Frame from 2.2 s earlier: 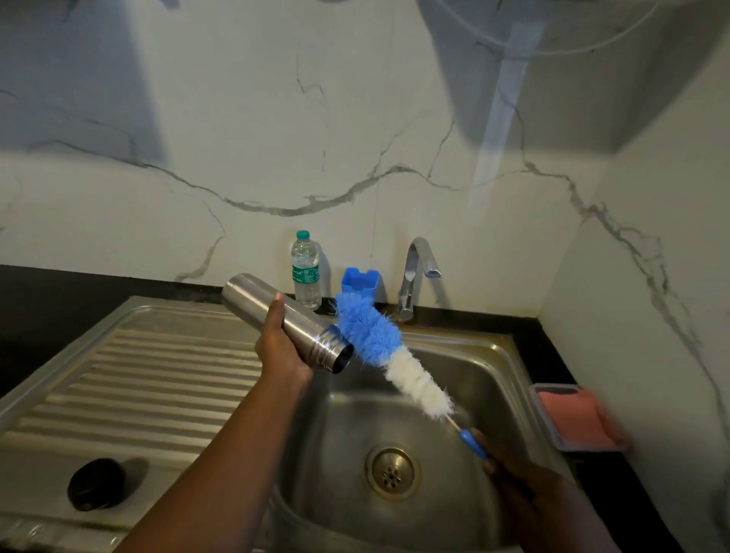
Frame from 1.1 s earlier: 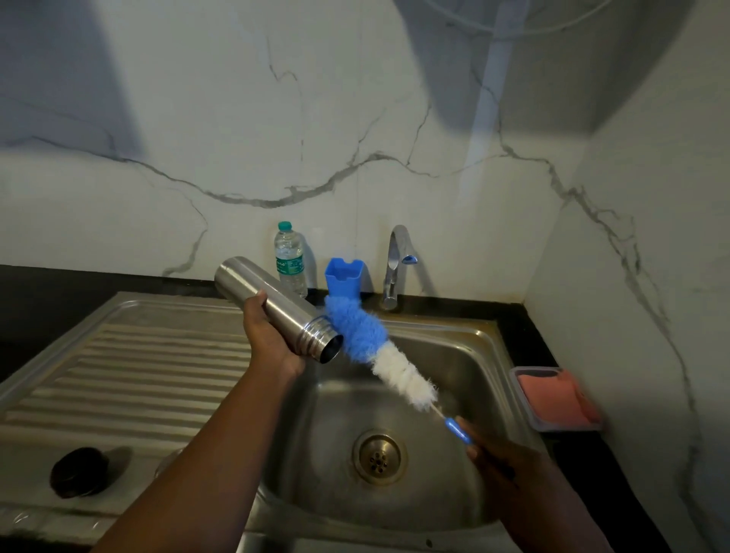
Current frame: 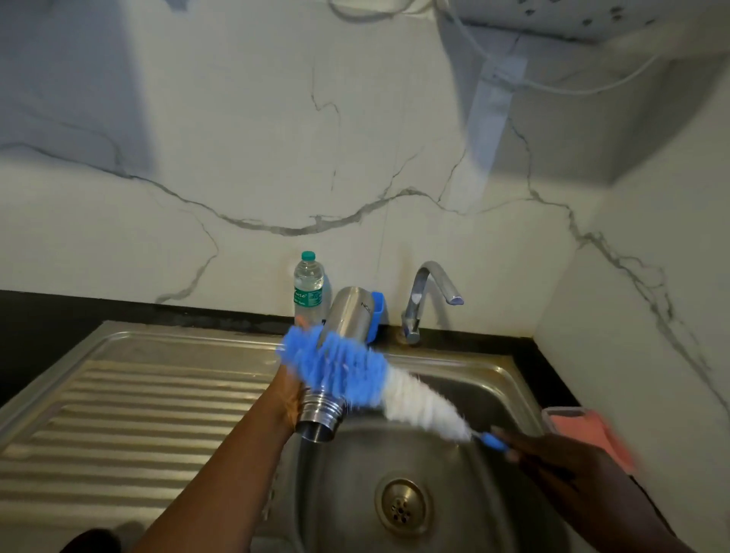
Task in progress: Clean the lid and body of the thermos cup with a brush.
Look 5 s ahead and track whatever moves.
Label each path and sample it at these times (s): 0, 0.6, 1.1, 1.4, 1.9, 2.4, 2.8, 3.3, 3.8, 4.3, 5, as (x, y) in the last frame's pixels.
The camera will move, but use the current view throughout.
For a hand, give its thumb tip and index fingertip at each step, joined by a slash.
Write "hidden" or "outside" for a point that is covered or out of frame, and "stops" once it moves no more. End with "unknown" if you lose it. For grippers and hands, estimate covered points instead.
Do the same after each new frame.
stainless steel thermos body: (336, 359) (359, 362) (372, 383) (403, 405) (408, 420) (376, 409) (399, 412) (379, 398) (334, 369) (366, 363) (399, 383)
blue and white bottle brush: (422, 405) (462, 407) (515, 439) (509, 390) (537, 422) (491, 373) (503, 360) (488, 381) (441, 353) (450, 394) (502, 353)
left hand: (336, 329)/(345, 361) (363, 355)/(368, 373) (369, 368)/(359, 386) (418, 377)/(414, 391) (422, 371)/(409, 405) (354, 363)/(387, 393) (403, 372)/(411, 396) (380, 368)/(394, 375) (329, 331)/(361, 354) (385, 349)/(422, 354) (402, 343)/(421, 363)
right hand: (509, 467)/(488, 436) (549, 457)/(534, 438) (586, 472)/(598, 469) (586, 450)/(577, 431) (628, 471)/(600, 442) (560, 429)/(549, 411) (569, 424)/(555, 403) (582, 442)/(547, 418) (501, 411)/(497, 408) (530, 435)/(513, 425) (567, 410)/(554, 399)

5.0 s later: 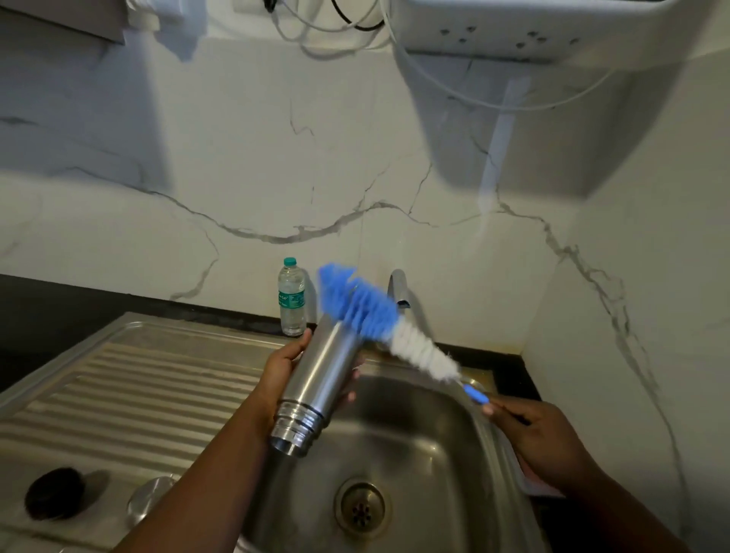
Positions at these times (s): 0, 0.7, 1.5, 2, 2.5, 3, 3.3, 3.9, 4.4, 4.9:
stainless steel thermos body: (322, 371) (315, 366) (318, 374) (317, 376) (316, 362) (312, 362) (308, 361) (303, 359) (189, 330) outside
blue and white bottle brush: (422, 350) (401, 377) (400, 406) (416, 337) (403, 358) (395, 364) (403, 372) (383, 347) (278, 342) (94, 378)
left hand: (323, 333)/(352, 356) (306, 324)/(337, 360) (313, 341)/(341, 361) (341, 380)/(318, 352) (331, 393)/(315, 349) (329, 390)/(313, 347) (324, 392)/(308, 350) (316, 392)/(300, 348) (224, 351)/(190, 310) outside
right hand: (474, 409)/(470, 399) (453, 434)/(448, 428) (447, 443)/(448, 440) (468, 395)/(458, 381) (471, 414)/(460, 385) (462, 413)/(445, 398) (471, 429)/(459, 420) (442, 391)/(429, 359) (323, 384)/(314, 377) (145, 402)/(143, 398)

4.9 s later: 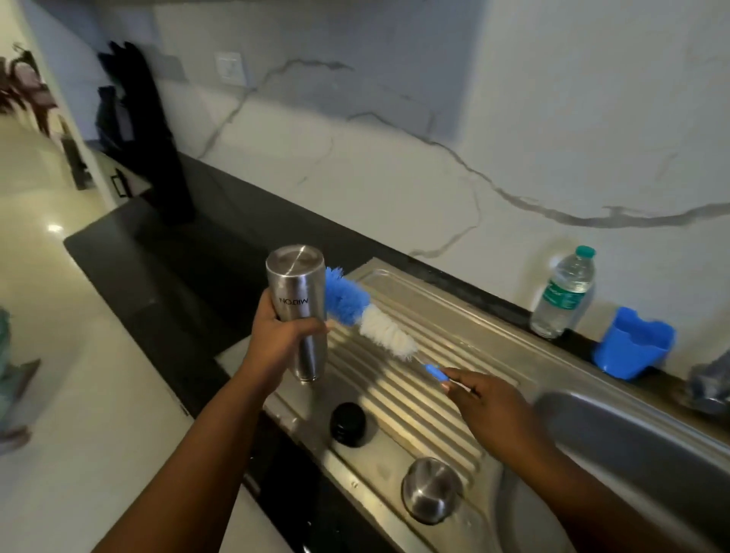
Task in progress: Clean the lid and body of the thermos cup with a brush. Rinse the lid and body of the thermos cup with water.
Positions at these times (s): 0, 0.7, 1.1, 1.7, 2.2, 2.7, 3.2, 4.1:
stainless steel thermos body: (299, 310) (291, 327) stops
blue and white bottle brush: (387, 332) (374, 328) (545, 236) outside (687, 307) stops
left hand: (327, 325)/(296, 277) (317, 335)/(262, 293) (476, 275)/(426, 196) (616, 376)/(606, 306) (632, 383)/(610, 320) (633, 392)/(611, 327) (628, 379)/(604, 311) (514, 488)/(485, 400)
right hand: (443, 383)/(435, 374) (420, 371)/(414, 366) (634, 298)/(624, 290) outside outside outside outside outside/(727, 482)

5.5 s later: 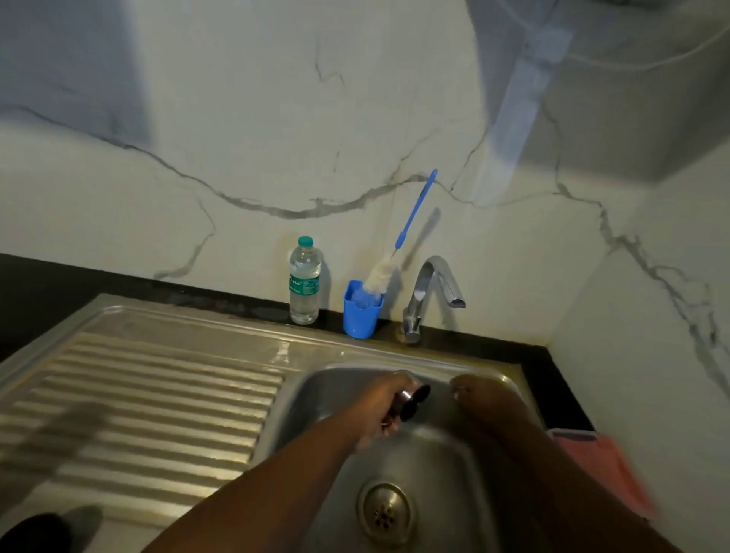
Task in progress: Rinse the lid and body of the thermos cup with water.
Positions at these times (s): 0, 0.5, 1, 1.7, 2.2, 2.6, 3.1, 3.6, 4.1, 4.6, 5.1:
steel thermos cup lid: (408, 401) (428, 369) (422, 379) (425, 377) (409, 377) (423, 391) (427, 390) (419, 379) (416, 376) (424, 382) (423, 380)
left hand: (412, 386)/(412, 394) (421, 348)/(432, 374) (414, 360)/(435, 381) (434, 378)/(422, 365) (420, 376)/(417, 371) (428, 382)/(433, 384) (424, 378)/(434, 386) (416, 367)/(434, 374) (409, 355)/(431, 372) (417, 347)/(435, 369) (411, 341)/(428, 376)
right hand: (455, 392)/(450, 386) (418, 316)/(412, 318) (413, 320)/(407, 324) (401, 333)/(407, 324) (425, 345)/(414, 353) (435, 375)/(418, 373) (439, 376)/(421, 379) (424, 368)/(425, 361) (413, 385)/(430, 354) (406, 394)/(430, 354) (426, 387)/(416, 360)

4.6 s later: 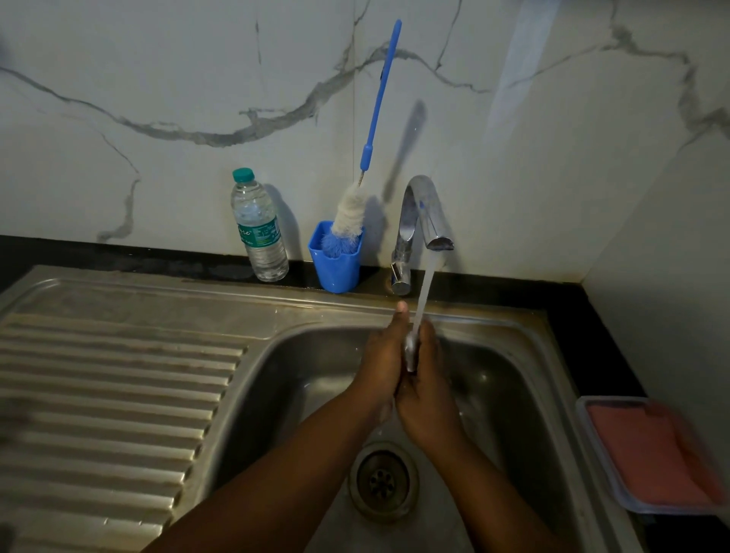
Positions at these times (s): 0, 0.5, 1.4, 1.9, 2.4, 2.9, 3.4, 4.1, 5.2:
steel thermos cup lid: (409, 349) (407, 349) (432, 355) (414, 347) (399, 347) (428, 359) (401, 350) (411, 364) (395, 341)
left hand: (399, 305)/(428, 329) (388, 298)/(418, 340) (423, 320)/(440, 336) (405, 333)/(435, 349) (384, 311)/(419, 333) (432, 345)/(441, 364) (421, 376)/(402, 334) (436, 371)/(427, 350) (392, 319)/(417, 354)
right hand: (387, 365)/(418, 312) (408, 359)/(400, 321) (437, 316)/(416, 331) (397, 361)/(430, 310) (408, 355)/(402, 328) (436, 331)/(416, 344) (442, 338)/(426, 340) (388, 336)/(395, 346) (392, 360)/(386, 346)

